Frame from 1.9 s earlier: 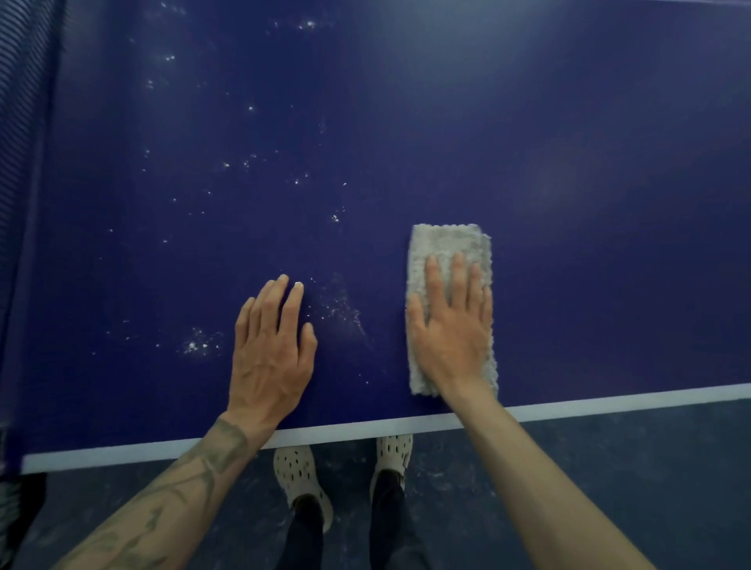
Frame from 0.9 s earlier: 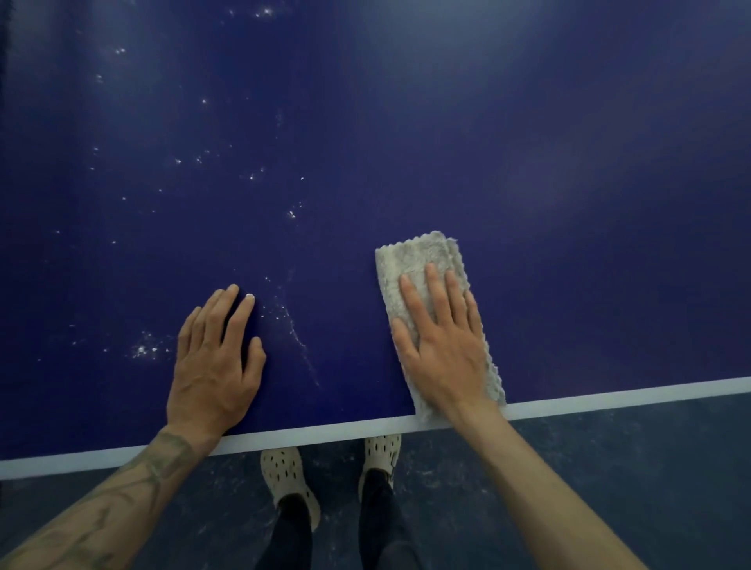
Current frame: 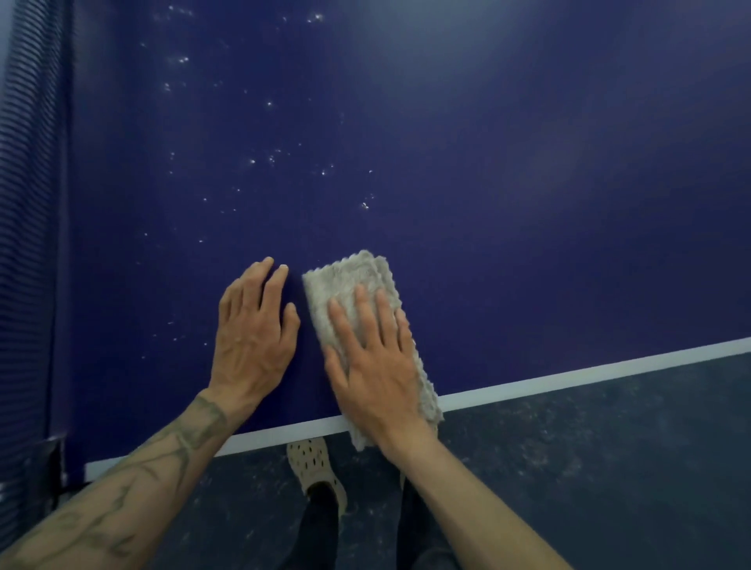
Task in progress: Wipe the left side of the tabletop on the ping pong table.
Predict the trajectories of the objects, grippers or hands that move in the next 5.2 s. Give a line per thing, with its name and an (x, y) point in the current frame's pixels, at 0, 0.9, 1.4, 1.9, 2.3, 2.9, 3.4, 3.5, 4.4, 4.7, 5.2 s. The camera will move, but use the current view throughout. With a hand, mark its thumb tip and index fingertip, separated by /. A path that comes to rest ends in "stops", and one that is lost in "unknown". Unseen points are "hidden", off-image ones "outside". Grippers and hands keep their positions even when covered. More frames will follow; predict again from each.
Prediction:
folded gray cleaning cloth: (371, 348) (391, 258) (393, 218) (394, 185) (363, 184) (354, 117) (308, 96) (336, 79) (296, 61) (342, 82) (299, 129)
left hand: (285, 304)/(276, 269) (259, 300)/(257, 267) (258, 291)/(256, 262) (250, 194)/(240, 165) (257, 145)/(244, 119) (259, 146)/(244, 121) (258, 152)/(245, 124) (259, 150)/(245, 125) (259, 151)/(246, 125) (256, 150)/(245, 127) (191, 221)/(177, 197)
right hand: (335, 345)/(343, 296) (361, 246)/(383, 209) (361, 209)/(377, 171) (360, 182)/(366, 145) (331, 188)/(327, 149) (323, 121)/(318, 87) (277, 102)/(269, 70) (304, 83)/(298, 53) (262, 60)/(263, 26) (309, 77)/(316, 46) (264, 132)/(267, 95)

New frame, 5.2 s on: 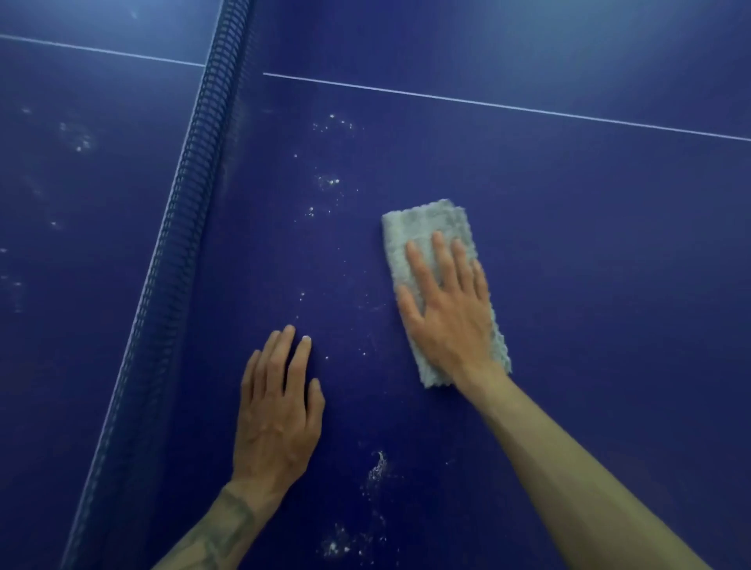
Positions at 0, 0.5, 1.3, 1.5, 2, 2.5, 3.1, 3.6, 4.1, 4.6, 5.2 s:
folded gray cleaning cloth: (445, 294) (428, 359) (455, 373) (403, 452) (388, 499) (397, 531) (400, 569) outside outside outside (339, 502)
left hand: (307, 381)/(296, 341) (308, 381)/(296, 340) (306, 382)/(296, 340) (307, 380)/(296, 340) (301, 412)/(293, 372) (287, 508)/(286, 458) (286, 510)/(285, 459) (286, 512)/(284, 461) (269, 509)/(281, 461) (234, 458)/(233, 418) (226, 463)/(231, 416)
right hand: (405, 288)/(417, 244) (389, 357)/(397, 307) (414, 354)/(442, 310) (363, 449)/(374, 395) (347, 492)/(358, 436) (354, 519)/(376, 462) (356, 564)/(370, 507) outside/(404, 522) outside/(371, 532) (274, 551)/(300, 498) (300, 486)/(321, 434)

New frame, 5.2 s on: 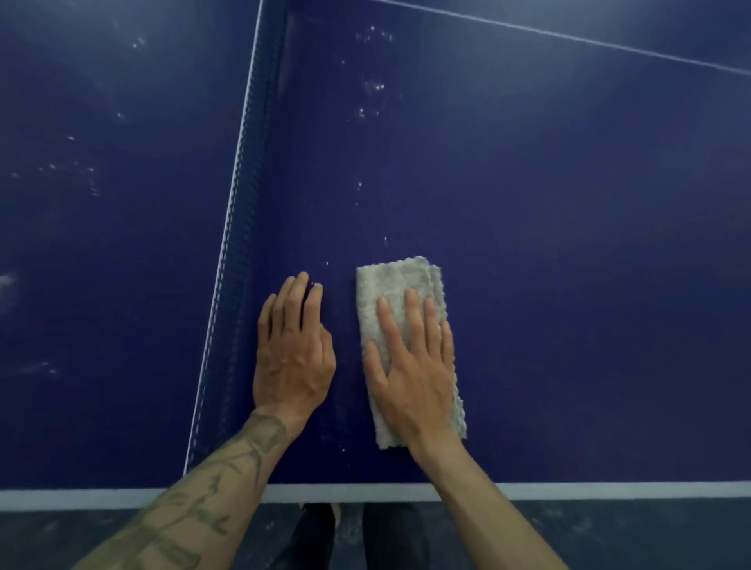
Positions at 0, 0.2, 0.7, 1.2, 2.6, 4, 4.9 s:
folded gray cleaning cloth: (410, 351) (440, 260) (442, 188) (425, 133) (335, 42) (362, 132) (347, 242)
left hand: (309, 324)/(308, 287) (311, 322)/(308, 288) (319, 230)/(308, 203) (322, 200)/(303, 173) (325, 201)/(305, 176) (311, 288)/(298, 276) (306, 302)/(296, 282)
right hand: (373, 343)/(390, 298) (411, 247)/(432, 209) (409, 182)/(417, 144) (391, 132)/(393, 95) (290, 37)/(287, 0) (328, 138)/(317, 97) (315, 258)/(291, 218)

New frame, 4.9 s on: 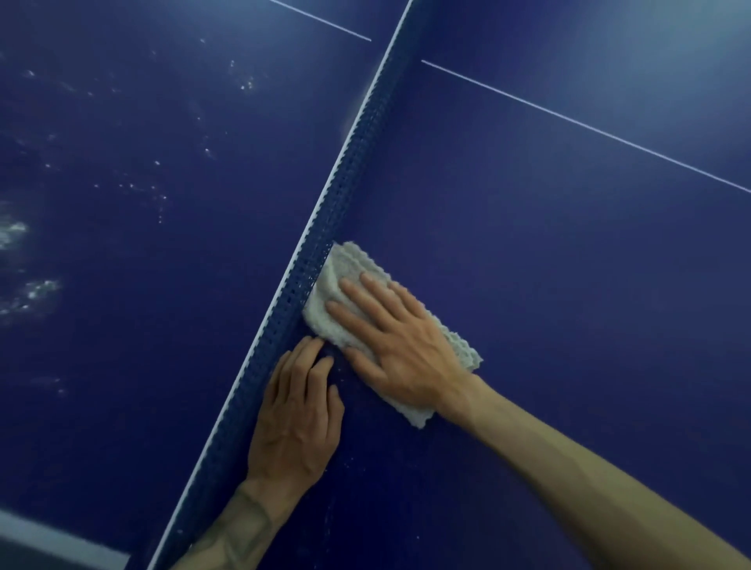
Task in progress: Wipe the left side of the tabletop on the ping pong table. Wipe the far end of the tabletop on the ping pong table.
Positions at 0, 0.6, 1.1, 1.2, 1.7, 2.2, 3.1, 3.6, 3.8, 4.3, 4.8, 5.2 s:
folded gray cleaning cloth: (387, 335) (377, 410) (378, 440) (412, 437) (350, 468) (330, 497) outside (290, 562) outside outside outside outside
left hand: (326, 388)/(322, 359) (288, 452)/(277, 406) (285, 452)/(276, 408) (278, 460)/(271, 415) (254, 501)/(259, 466) (240, 496)/(234, 446) outside outside outside outside outside outside
right hand: (349, 342)/(337, 294) (345, 423)/(326, 376) (343, 441)/(336, 389) (373, 431)/(377, 378) (312, 462)/(309, 408) (299, 498)/(288, 445) outside/(244, 541) (240, 558)/(262, 494) outside/(261, 502) outside/(200, 532) outside outside

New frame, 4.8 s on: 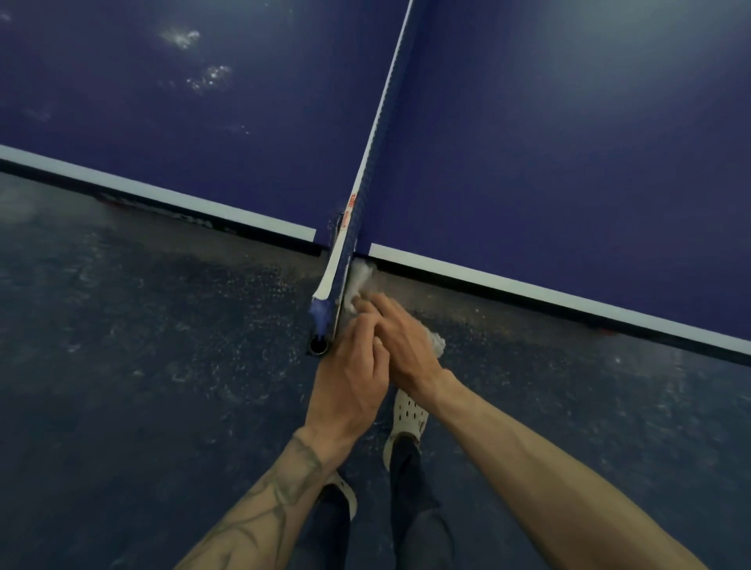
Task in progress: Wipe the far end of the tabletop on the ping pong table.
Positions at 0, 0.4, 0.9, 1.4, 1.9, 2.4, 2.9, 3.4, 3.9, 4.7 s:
folded gray cleaning cloth: (385, 317) (320, 397) (190, 275) (227, 84) outside outside outside outside outside outside
left hand: (375, 337)/(382, 333) (256, 397)/(261, 397) (145, 272)/(146, 234) (175, 63)/(181, 27) outside outside outside stops
right hand: (361, 329)/(357, 307) (313, 368)/(310, 358) (191, 254)/(193, 246) (236, 46)/(238, 55) outside outside outside outside outside outside

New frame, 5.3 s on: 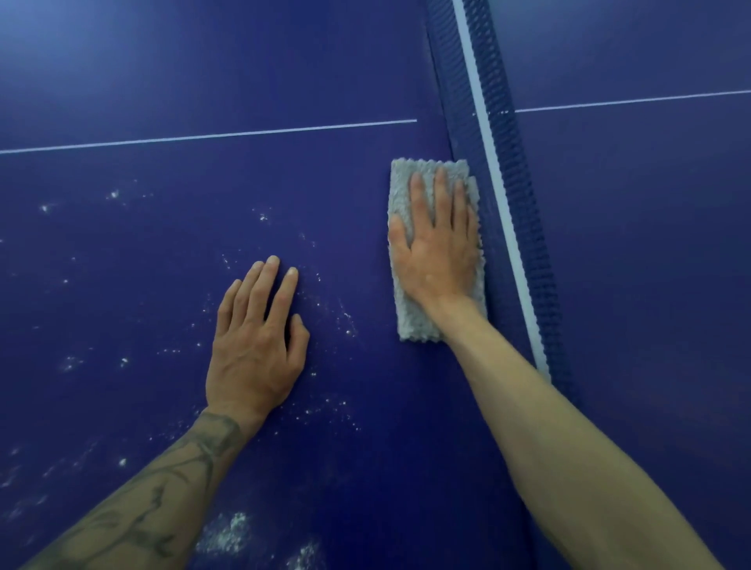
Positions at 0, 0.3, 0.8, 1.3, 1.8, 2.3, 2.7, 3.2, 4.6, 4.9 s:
folded gray cleaning cloth: (437, 250) (412, 316) (398, 354) (369, 408) (378, 431) (378, 460) (434, 444) (457, 482) outside outside
left hand: (290, 313)/(282, 268) (291, 313)/(282, 266) (280, 375)/(264, 329) (285, 452)/(264, 403) (286, 453)/(264, 403) (279, 454)/(261, 406) (274, 457)/(261, 410) (297, 568)/(282, 514) outside/(275, 560) outside/(266, 569)
right hand: (399, 217)/(426, 170) (366, 297)/(368, 244) (350, 336)/(353, 283) (316, 393)/(316, 337) (328, 409)/(334, 353) (330, 433)/(341, 377) (393, 409)/(419, 359) (418, 447)/(443, 396) outside outside/(443, 527)

